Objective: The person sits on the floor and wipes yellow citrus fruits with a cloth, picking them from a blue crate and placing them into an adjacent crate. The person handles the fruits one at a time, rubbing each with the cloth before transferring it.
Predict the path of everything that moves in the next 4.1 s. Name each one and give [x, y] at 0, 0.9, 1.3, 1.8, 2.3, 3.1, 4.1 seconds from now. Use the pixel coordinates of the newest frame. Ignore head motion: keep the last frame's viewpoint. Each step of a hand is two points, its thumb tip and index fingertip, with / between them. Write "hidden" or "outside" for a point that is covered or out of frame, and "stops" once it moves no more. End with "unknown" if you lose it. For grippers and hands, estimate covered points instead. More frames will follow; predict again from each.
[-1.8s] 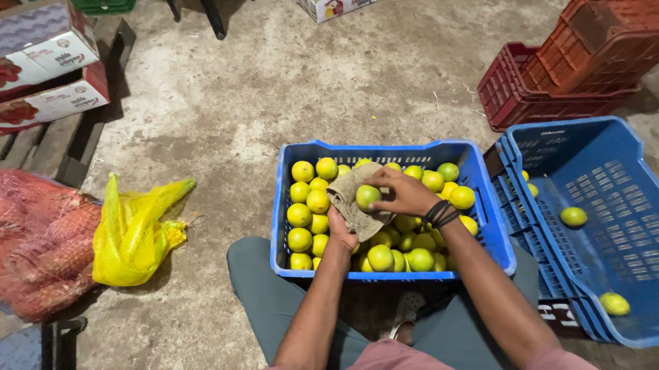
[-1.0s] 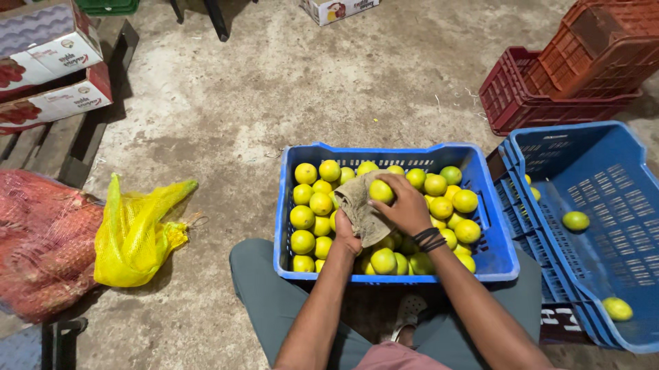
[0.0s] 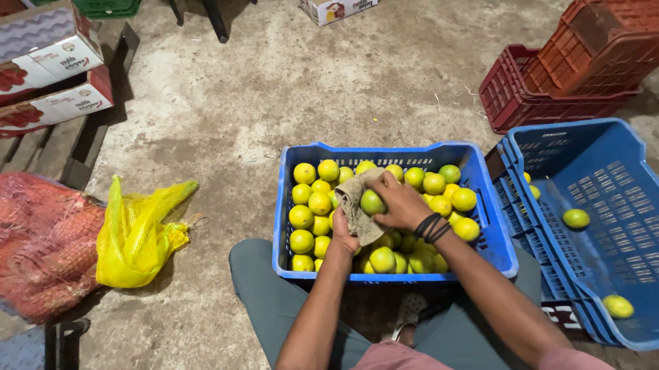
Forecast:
greenish citrus fruit: [373, 201] [371, 193] [375, 194] [378, 195] [377, 197] [375, 203] [382, 212]
left hand: [348, 197]/[367, 188] [346, 199]/[366, 190] [349, 199]/[369, 190] [348, 199]/[369, 191] [350, 198]/[371, 192] [348, 198]/[369, 194] [357, 200]/[378, 197]
right hand: [375, 220]/[368, 185] [370, 215]/[366, 184] [373, 212]/[369, 184] [377, 216]/[374, 185] [377, 217]/[374, 188] [369, 214]/[368, 190] [377, 221]/[381, 195]

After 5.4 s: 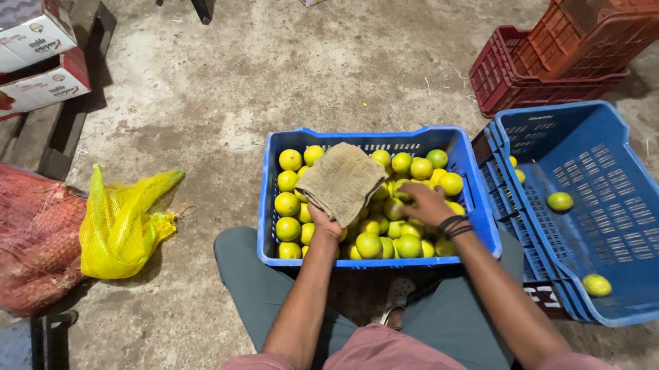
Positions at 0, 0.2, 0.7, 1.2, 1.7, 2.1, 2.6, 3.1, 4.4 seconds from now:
beige wiping cloth: [341, 183] [338, 180] [340, 181] [354, 188] [350, 185] [345, 187] [344, 186] [338, 189] [347, 184]
yellow-green citrus fruit: [369, 245] [369, 245] [367, 246] [399, 178] [353, 197] [356, 187] [357, 188] [354, 180] [365, 179]
left hand: [311, 184]/[332, 169] [309, 182]/[330, 168] [313, 180]/[333, 164] [330, 183]/[353, 171] [332, 181]/[349, 174] [329, 183]/[349, 170] [326, 184]/[346, 171] [322, 184]/[339, 169] [328, 182]/[347, 169]
right hand: [396, 210]/[399, 190] [377, 228]/[381, 207] [360, 259]/[368, 233] [397, 186]/[409, 164] [351, 207]/[351, 183] [350, 197]/[358, 174] [348, 197]/[356, 171] [353, 193]/[358, 167] [365, 177]/[376, 161]

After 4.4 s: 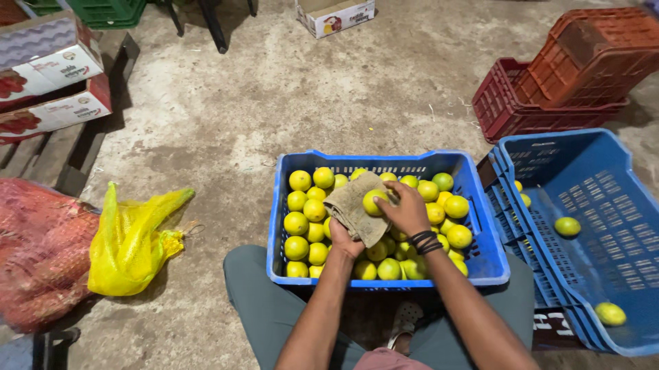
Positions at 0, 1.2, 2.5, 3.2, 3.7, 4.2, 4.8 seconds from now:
beige wiping cloth: [357, 207] [350, 206] [350, 195] [348, 196] stops
yellow-green citrus fruit: [376, 202] [367, 199] [357, 202] [365, 195] [362, 202] [364, 199] [371, 194]
left hand: [339, 204]/[358, 192] [339, 202]/[355, 189] [325, 195]/[345, 181] [329, 195]/[349, 182] stops
right hand: [376, 200]/[386, 184] [362, 211]/[371, 184] [360, 210]/[364, 190] [376, 190]/[379, 180] [364, 202]/[370, 187] [362, 202]/[372, 171] [363, 204]/[373, 181]

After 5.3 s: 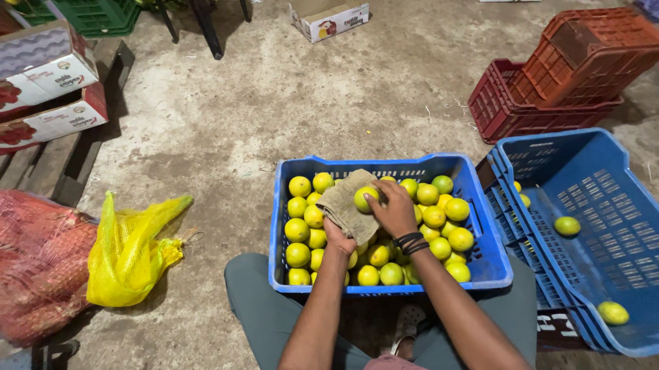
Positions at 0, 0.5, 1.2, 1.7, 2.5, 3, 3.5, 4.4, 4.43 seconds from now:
yellow-green citrus fruit: [367, 199] [368, 206] [359, 211] [355, 211] [365, 204] [364, 199] [360, 202] stops
right hand: [365, 197]/[373, 182] [357, 215]/[366, 190] [358, 216]/[357, 195] [355, 222]/[355, 200] [364, 217]/[366, 188] [357, 211]/[365, 185] [360, 215]/[362, 190] stops

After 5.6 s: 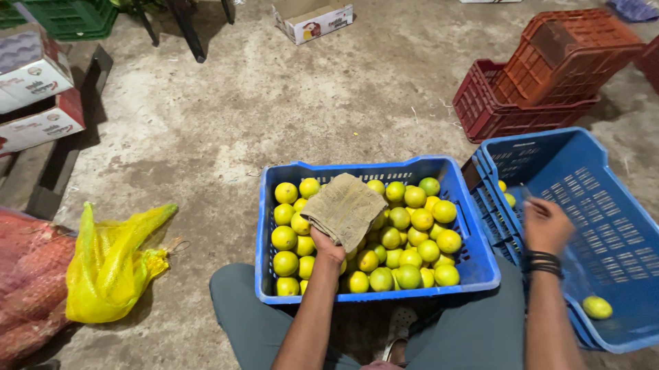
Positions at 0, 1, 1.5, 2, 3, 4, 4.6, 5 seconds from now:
yellow citrus fruit: hidden [376, 201] [349, 218] [346, 221] [349, 215] [352, 207] [352, 212] [355, 214]
left hand: [313, 209]/[335, 194] [316, 209]/[340, 196] [324, 210]/[344, 198] [323, 209]/[344, 196] [322, 208]/[341, 196] [328, 209]/[345, 198] stops
right hand: [527, 205]/[530, 201] [374, 214]/[377, 190] [352, 222]/[356, 206] [352, 219]/[353, 219] [343, 225]/[345, 204] [351, 221]/[349, 195] [347, 224]/[347, 198] [350, 226]/[348, 202]

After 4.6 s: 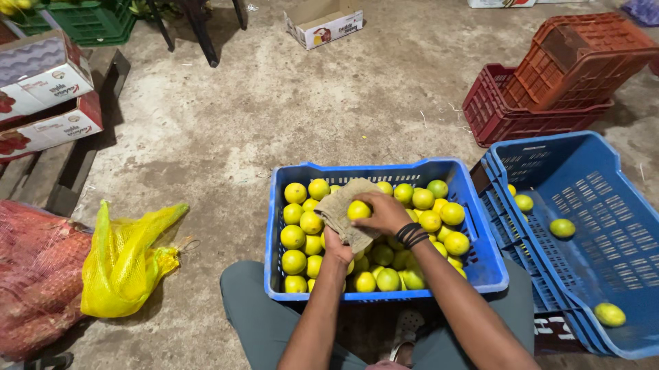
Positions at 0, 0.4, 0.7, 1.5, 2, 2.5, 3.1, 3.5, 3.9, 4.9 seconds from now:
yellow citrus fruit: [359, 212] [362, 214] [361, 206] [367, 201] [364, 213] [367, 208] [367, 202] [368, 201] [366, 212] [363, 217]
right hand: [354, 223]/[354, 197] [357, 225]/[355, 201] [353, 219]/[356, 193] [366, 218]/[362, 193] [368, 227]/[361, 202] [366, 226]/[361, 201] [367, 217]/[362, 193] [371, 216]/[362, 192] [369, 227]/[361, 202] [360, 230]/[355, 208]

